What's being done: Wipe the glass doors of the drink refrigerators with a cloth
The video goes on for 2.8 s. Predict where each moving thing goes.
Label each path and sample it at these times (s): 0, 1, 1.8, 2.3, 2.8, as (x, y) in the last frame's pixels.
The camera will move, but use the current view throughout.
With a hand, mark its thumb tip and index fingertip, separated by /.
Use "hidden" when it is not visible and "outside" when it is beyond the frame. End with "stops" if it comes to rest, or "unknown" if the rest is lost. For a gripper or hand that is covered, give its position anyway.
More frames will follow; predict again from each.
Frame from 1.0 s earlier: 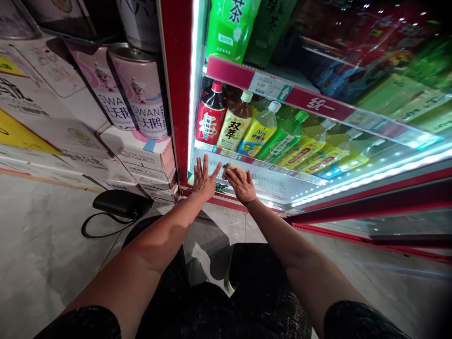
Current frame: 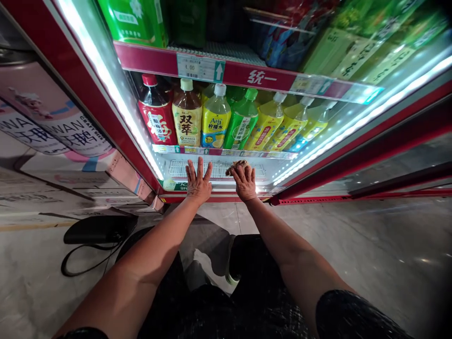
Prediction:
small brownish wiping cloth: (237, 168) (287, 163) (299, 177) (289, 181) (279, 184)
left hand: (209, 183)/(210, 160) (225, 184)/(232, 163) unknown
right hand: (237, 178)/(229, 170) (273, 165)/(293, 160) (299, 174)/(310, 174) unknown

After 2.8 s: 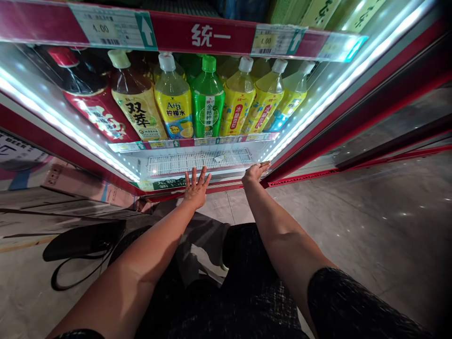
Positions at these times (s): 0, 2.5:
left hand: (204, 195)/(211, 174) (190, 192)/(188, 178)

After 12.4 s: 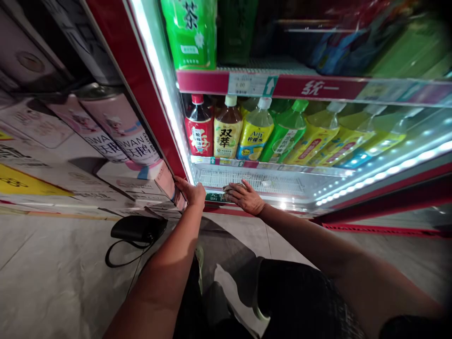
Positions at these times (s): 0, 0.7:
small brownish wiping cloth: (230, 191) (215, 168)
left hand: (199, 182)/(178, 174) (186, 162)/(170, 143)
right hand: (233, 197)/(225, 197) (216, 174)/(207, 174)

